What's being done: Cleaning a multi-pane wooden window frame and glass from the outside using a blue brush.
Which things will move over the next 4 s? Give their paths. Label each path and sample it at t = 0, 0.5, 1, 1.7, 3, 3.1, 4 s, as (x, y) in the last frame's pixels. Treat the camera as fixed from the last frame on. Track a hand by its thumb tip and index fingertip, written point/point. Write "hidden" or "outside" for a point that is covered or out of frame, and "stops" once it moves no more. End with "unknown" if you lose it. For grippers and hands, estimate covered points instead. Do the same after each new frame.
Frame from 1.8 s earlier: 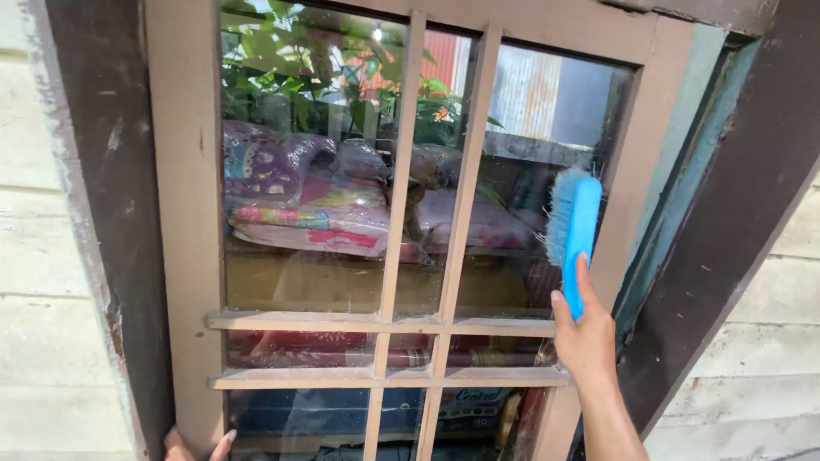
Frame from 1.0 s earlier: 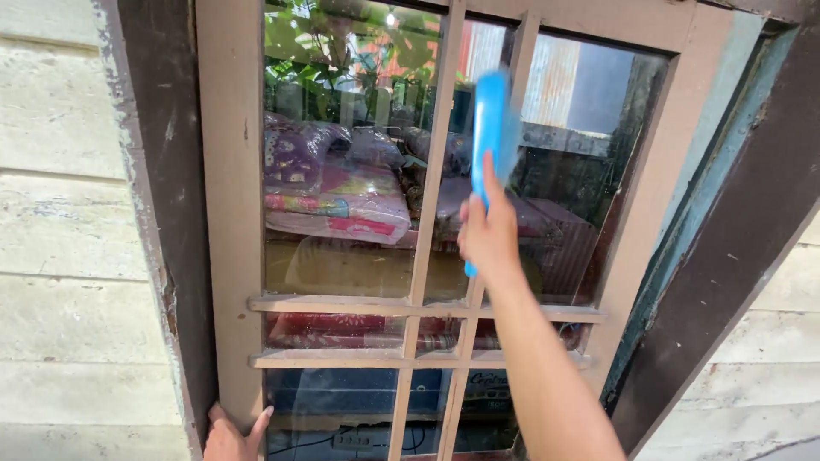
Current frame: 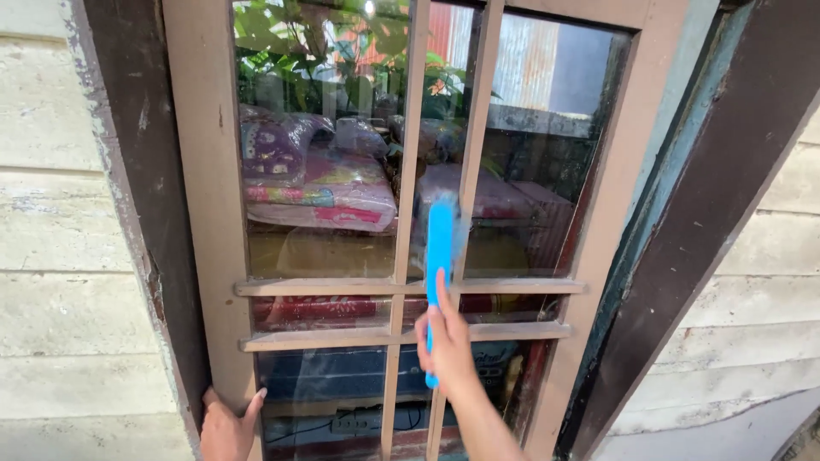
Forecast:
blue hand brush: (441, 275) (444, 268) (446, 221) (443, 271) (464, 156) (473, 114) (518, 222)
right hand: (432, 306)/(441, 270) (431, 313)/(445, 277) (430, 262)/(445, 229) (431, 311)/(444, 277) (452, 190)/(465, 153) (461, 153)/(478, 109) (519, 269)/(532, 234)

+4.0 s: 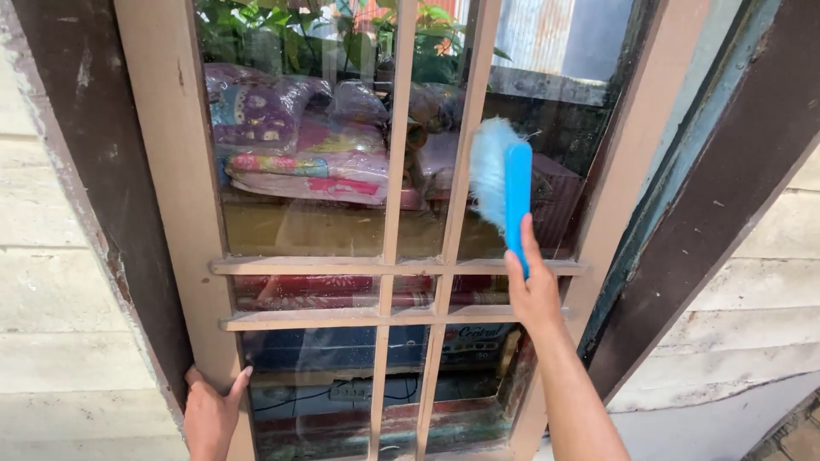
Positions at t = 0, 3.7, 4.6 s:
blue hand brush: (512, 202) (569, 111) (609, 205)
right hand: (511, 255)/(527, 217) (567, 177)/(593, 136) (590, 263)/(617, 228)

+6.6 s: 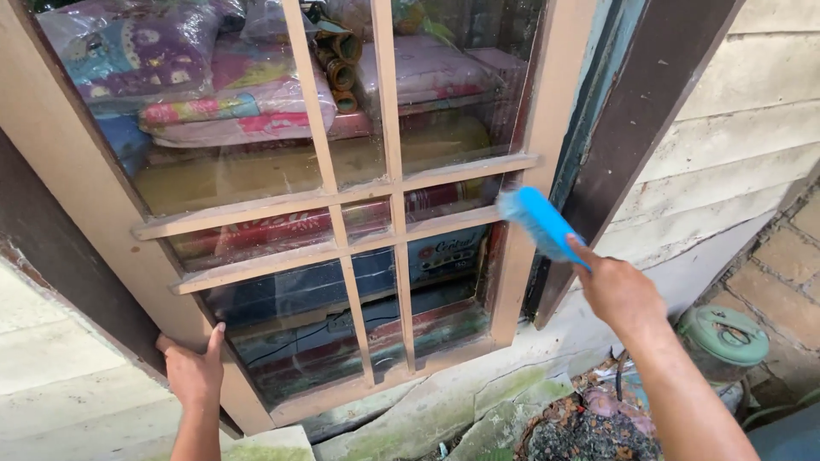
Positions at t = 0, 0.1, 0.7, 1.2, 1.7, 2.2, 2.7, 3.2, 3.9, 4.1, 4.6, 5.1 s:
blue hand brush: (545, 227) (534, 232) (465, 244) (501, 231) (618, 216) (528, 316) (575, 219) (579, 221) (535, 260) (568, 266) (578, 182) hidden
right hand: (576, 269)/(572, 238) (563, 278)/(556, 245) (504, 294)/(492, 253) (533, 276)/(527, 242) (639, 257)/(640, 230) (544, 356)/(548, 330) (602, 271)/(600, 236) (605, 269)/(605, 238) (526, 302)/(544, 280) (564, 313)/(577, 292) (630, 220)/(624, 186) (610, 66)/(604, 83)

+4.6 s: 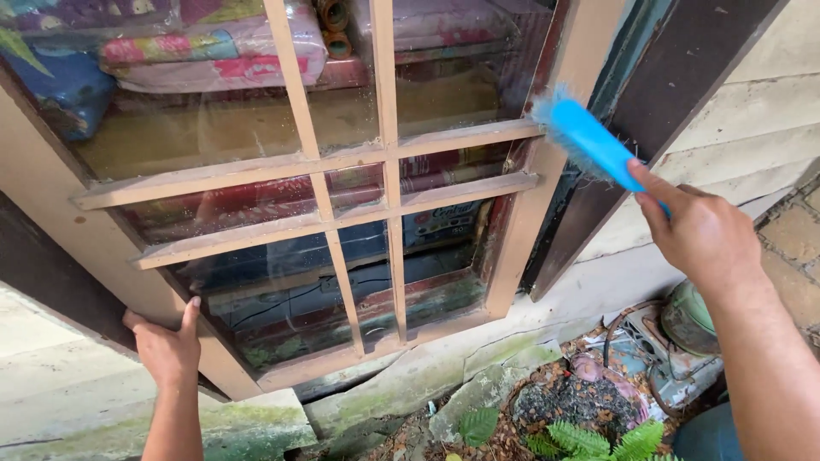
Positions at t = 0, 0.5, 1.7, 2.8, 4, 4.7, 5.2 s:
blue hand brush: (596, 146) hidden (471, 344) (474, 327) (497, 308) (490, 329) (443, 319)
right hand: (652, 192)/(650, 152) outside/(644, 20) (473, 353)/(467, 350) (459, 372)/(472, 348) (486, 348)/(500, 327) (486, 358)/(494, 342) (456, 362)/(456, 333)

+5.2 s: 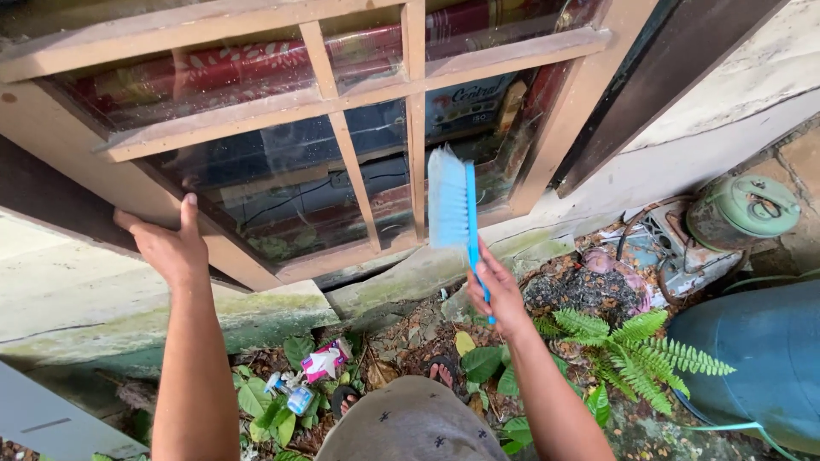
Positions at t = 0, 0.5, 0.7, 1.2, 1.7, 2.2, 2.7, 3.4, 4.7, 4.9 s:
blue hand brush: (461, 220) (418, 278) (407, 274) (403, 276) (402, 275) (407, 260) (388, 189) (407, 255) (360, 263) (364, 254)
left hand: (186, 195)/(113, 210) (191, 193)/(117, 209) (197, 193)/(117, 207) (203, 191)/(120, 202) stops
right hand: (474, 265)/(474, 235) (435, 322)/(441, 290) (408, 311)/(420, 283) (392, 308)/(406, 293) (401, 312)/(417, 291) (406, 299)/(420, 277) (395, 238)/(396, 209) (427, 288)/(424, 276) (385, 314)/(382, 286) (376, 298)/(381, 276)

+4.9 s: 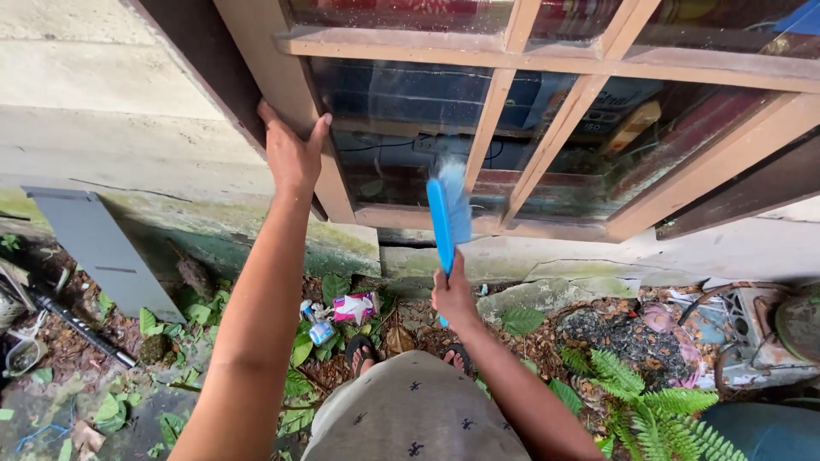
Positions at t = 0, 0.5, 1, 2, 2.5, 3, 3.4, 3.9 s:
blue hand brush: (446, 224) (444, 250) (402, 223) (358, 139) (366, 187) (397, 112) (457, 125) (385, 120)
left hand: (333, 113)/(260, 99) (329, 111)/(257, 97) (329, 113)/(257, 100) (299, 109)/(268, 99) (292, 104)/(269, 96) (294, 109)/(268, 98) (288, 109)/(270, 100) (395, 165)/(353, 120)
right hand: (443, 269)/(453, 251) (436, 273)/(428, 279) (430, 258)/(434, 255) (382, 188)/(386, 205) (387, 216)/(400, 236) (404, 174)/(410, 196) (458, 187)/(452, 196) (413, 198)/(413, 179)

